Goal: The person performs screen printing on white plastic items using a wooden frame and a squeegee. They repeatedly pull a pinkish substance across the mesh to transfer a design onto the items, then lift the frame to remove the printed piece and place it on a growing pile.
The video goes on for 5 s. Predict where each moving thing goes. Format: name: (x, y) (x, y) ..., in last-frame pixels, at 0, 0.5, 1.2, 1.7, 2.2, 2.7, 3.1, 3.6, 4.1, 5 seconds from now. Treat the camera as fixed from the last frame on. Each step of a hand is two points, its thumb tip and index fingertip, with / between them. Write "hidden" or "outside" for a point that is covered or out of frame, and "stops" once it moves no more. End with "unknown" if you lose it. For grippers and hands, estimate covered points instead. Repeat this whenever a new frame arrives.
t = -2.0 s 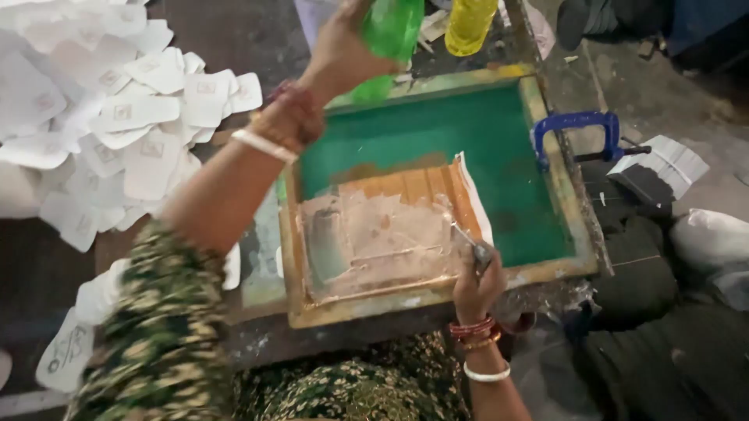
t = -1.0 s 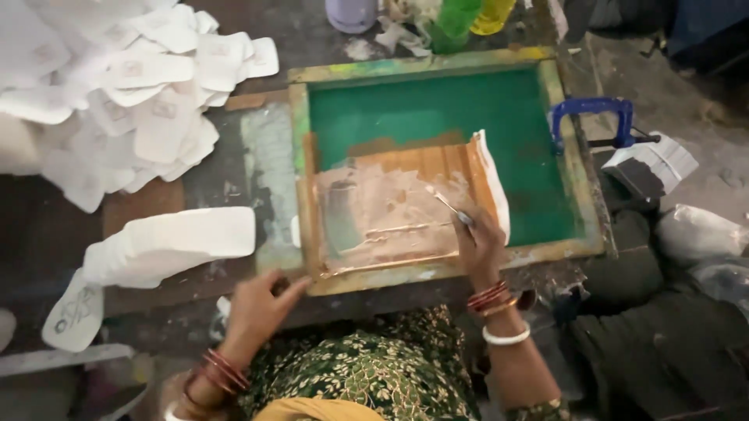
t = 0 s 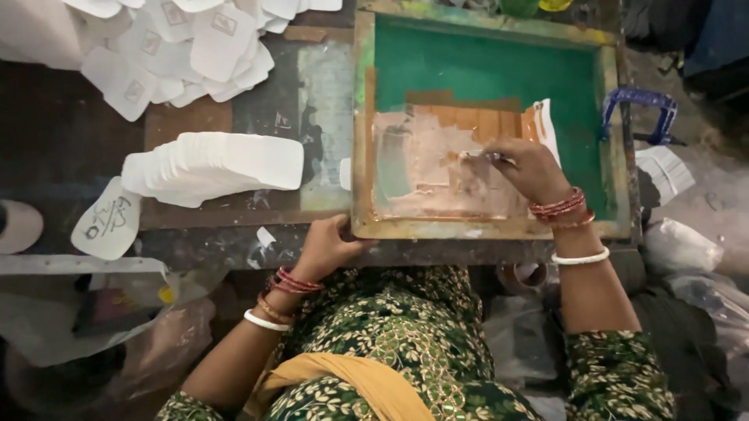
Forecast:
small squeegee: (477, 157) (511, 184) (452, 199) (432, 172) (469, 203) (460, 176) (448, 145) (514, 190) (439, 181) (495, 196)
left hand: (374, 244)/(365, 228) (371, 246)/(349, 236) (369, 246)/(345, 240) (369, 245)/(347, 240) (368, 244)/(345, 239) stops
right hand: (491, 161)/(486, 147) (506, 181)/(514, 186) (466, 216)/(454, 200) (430, 173)/(426, 167) (493, 211)/(469, 211) (468, 194)/(460, 189) (460, 153)/(451, 141) (505, 193)/(513, 189) (455, 201)/(441, 189) (516, 198)/(501, 204)

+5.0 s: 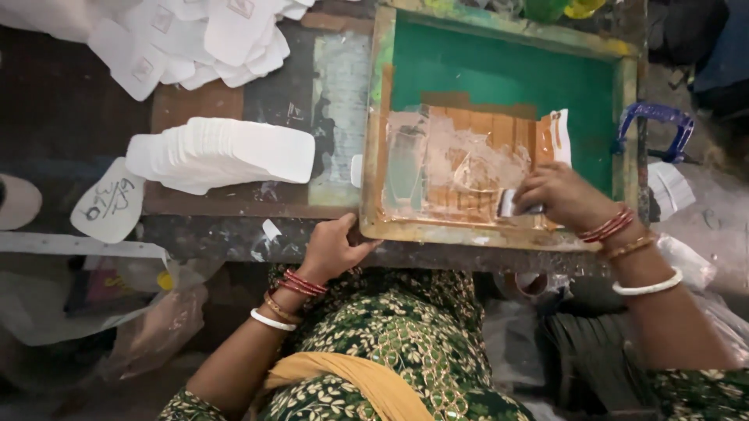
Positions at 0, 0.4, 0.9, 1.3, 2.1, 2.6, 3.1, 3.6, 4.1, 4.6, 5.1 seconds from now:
small squeegee: (513, 203) (477, 211) (495, 181) (497, 189) (457, 159) (517, 203) (507, 186) (478, 182) (463, 208) (422, 131) (432, 202)
right hand: (534, 207)/(518, 212) (483, 231)/(475, 221) (506, 191)/(499, 185) (494, 189)/(504, 187) (456, 165)/(456, 165) (535, 202)/(518, 209) (519, 189)/(509, 186) (482, 189)/(488, 178) (477, 225)/(471, 213) (428, 135)/(430, 126) (449, 219)/(434, 213)

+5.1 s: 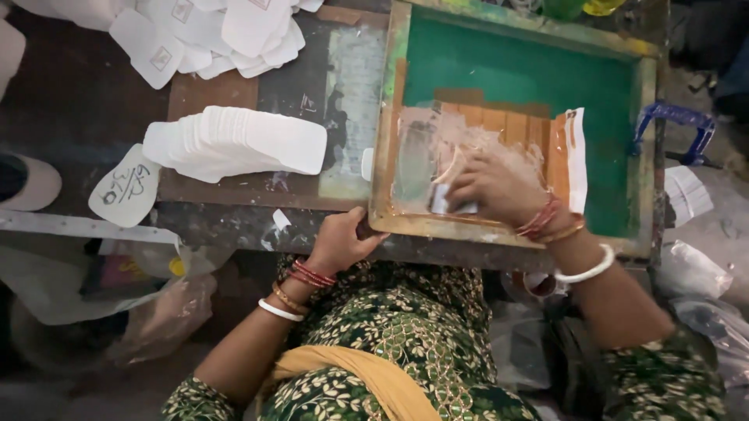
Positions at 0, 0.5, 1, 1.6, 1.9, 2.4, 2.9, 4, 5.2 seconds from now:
small squeegee: (447, 200) (449, 162) (544, 204) (418, 130) (414, 201) (541, 216) (618, 209) (641, 216) (422, 202)
wooden printing frame with green mesh: (517, 131) (517, 131) (517, 131) (517, 131) (517, 131) (559, 122) (590, 103) (605, 118) (515, 131)
flat white plastic piece: (367, 164) (367, 164) (367, 164) (367, 164) (367, 164) (399, 178) hidden (222, 37) (222, 37)
flat white plastic piece: hidden hidden hidden hidden hidden (284, 154) (284, 154) (397, 170) outside
left hand: (387, 234)/(367, 226) (387, 236)/(365, 229) (386, 240)/(363, 234) (390, 239)/(362, 232) (389, 242)/(361, 234) (385, 196)/(391, 175) (284, 89)/(276, 88) (416, 204)/(429, 193) (386, 242)/(366, 225)
right hand: (464, 219)/(448, 211) (460, 164)/(453, 160) (539, 208)/(548, 192) (421, 139)/(410, 127) (415, 228)/(404, 211) (540, 226)/(540, 215) (617, 240)/(631, 235) (650, 250)/(668, 243) (433, 237)/(422, 215)

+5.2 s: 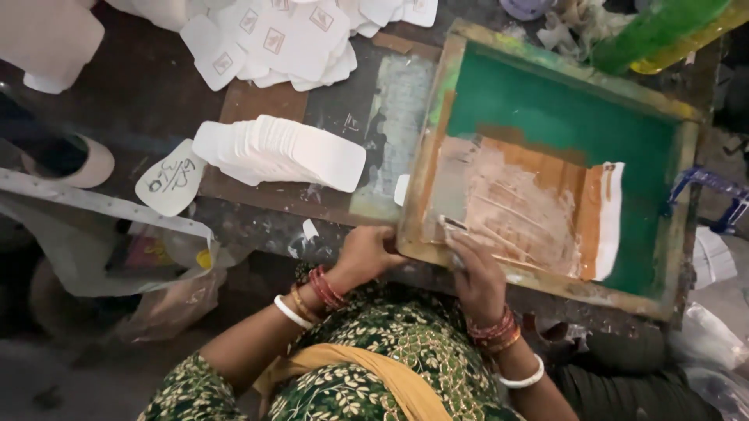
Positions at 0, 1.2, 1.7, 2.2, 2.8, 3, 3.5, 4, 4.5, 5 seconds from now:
small squeegee: (453, 228) (637, 266) (671, 278) (588, 259) (443, 182) (438, 234) (537, 247) (610, 265) (650, 257) (664, 264)
wooden printing frame with green mesh: (552, 173) (626, 148) (645, 167) (608, 162) (546, 179) (546, 179) (575, 156) (601, 150) (627, 152) (634, 160)
flat white plastic piece: (329, 159) (343, 165) (432, 193) (416, 195) (416, 195) (416, 195) (426, 201) (295, 21) stops
flat white plastic piece: hidden hidden (322, 162) (322, 162) (322, 162) (322, 162) (322, 162) (322, 160) (393, 193) (427, 193)
left hand: (410, 262)/(393, 242) (371, 202)/(368, 197) (443, 235)/(455, 221) (444, 263)/(452, 256) (406, 265)/(380, 251) (406, 265)/(382, 250) (408, 184)/(401, 170) (351, 195)/(348, 173) (407, 231)/(415, 225) (447, 231)/(456, 225)
right hand: (459, 263)/(452, 240) (637, 302)/(650, 300) (676, 311)/(691, 311) (586, 266)/(593, 259) (445, 203)/(436, 189) (441, 264)/(430, 244) (543, 261)/(552, 253) (608, 284)/(622, 273) (653, 292)/(670, 285) (667, 298)/(683, 297)

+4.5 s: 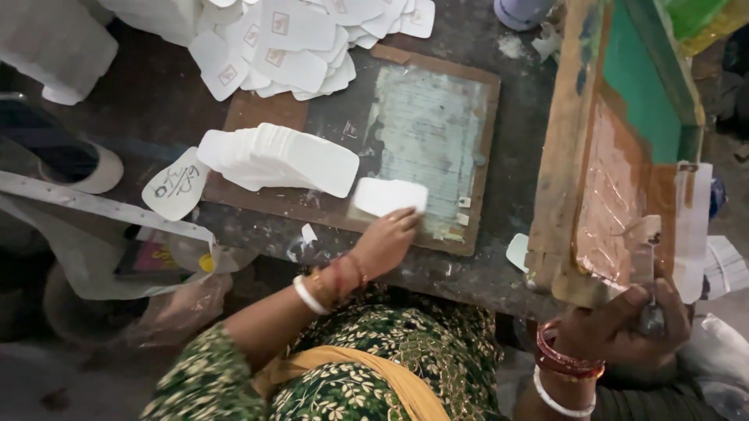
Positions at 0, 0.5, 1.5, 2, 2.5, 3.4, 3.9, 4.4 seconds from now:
small squeegee: (644, 257) (658, 265) (432, 225) (532, 253) (590, 259) (646, 262) (657, 262) (526, 227)
wooden printing frame with green mesh: (620, 152) (628, 160) (537, 172) (573, 165) (595, 139) (626, 164) (629, 169) (545, 170)
flat white plastic piece: (390, 196) (424, 197) (391, 189) (426, 208) (291, 32) stops
flat white plastic piece: (323, 165) (323, 165) (323, 165) (323, 165) (323, 165) (407, 192) (421, 200) (397, 195)
left hand: (405, 235)/(413, 228) (445, 234)/(454, 228) (399, 261)/(380, 246) (412, 203)/(400, 182) (325, 120)/(312, 109) (420, 221)/(426, 211) (440, 232)/(448, 223) (410, 243)/(397, 248)
right hand: (646, 293)/(664, 286) (661, 299)/(678, 298) (434, 250)/(423, 232) (538, 266)/(549, 260) (592, 272)/(607, 267) (650, 300)/(665, 296) (666, 298)/(682, 294) (529, 241)/(539, 238)

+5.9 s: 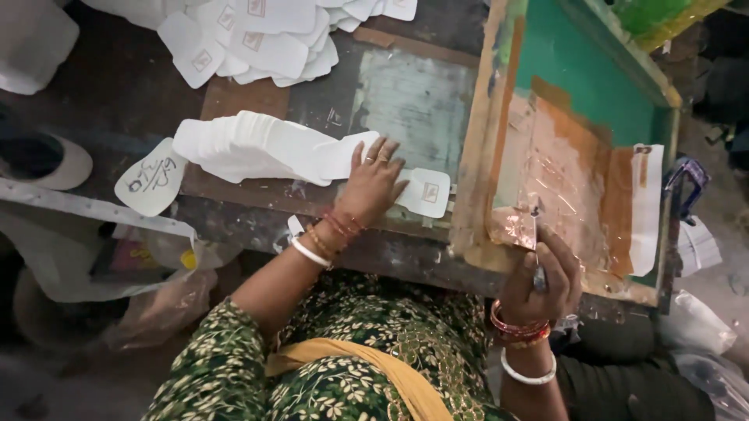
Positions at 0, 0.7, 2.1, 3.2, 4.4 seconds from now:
small squeegee: (524, 234) (628, 248) (466, 225) (519, 234) (655, 249)
wooden printing frame with green mesh: (568, 150) (617, 142) (546, 155) (566, 148) (630, 143)
flat white plastic piece: (421, 192) (263, 4) (263, 4) (263, 4) hidden
flat white plastic piece: (349, 154) (402, 166) (392, 184) (419, 192) outside
flat white plastic piece: hidden (308, 153) (308, 153) (308, 153) (408, 179)
left hand: (407, 181)/(401, 160) (423, 185)/(429, 179) (411, 239)/(402, 244) (406, 185)/(397, 166) (425, 218)/(435, 206)
right hand: (531, 251)/(542, 248) (625, 279)/(636, 279) (469, 240)/(471, 225) (523, 248)/(532, 242) (657, 285)/(673, 282)

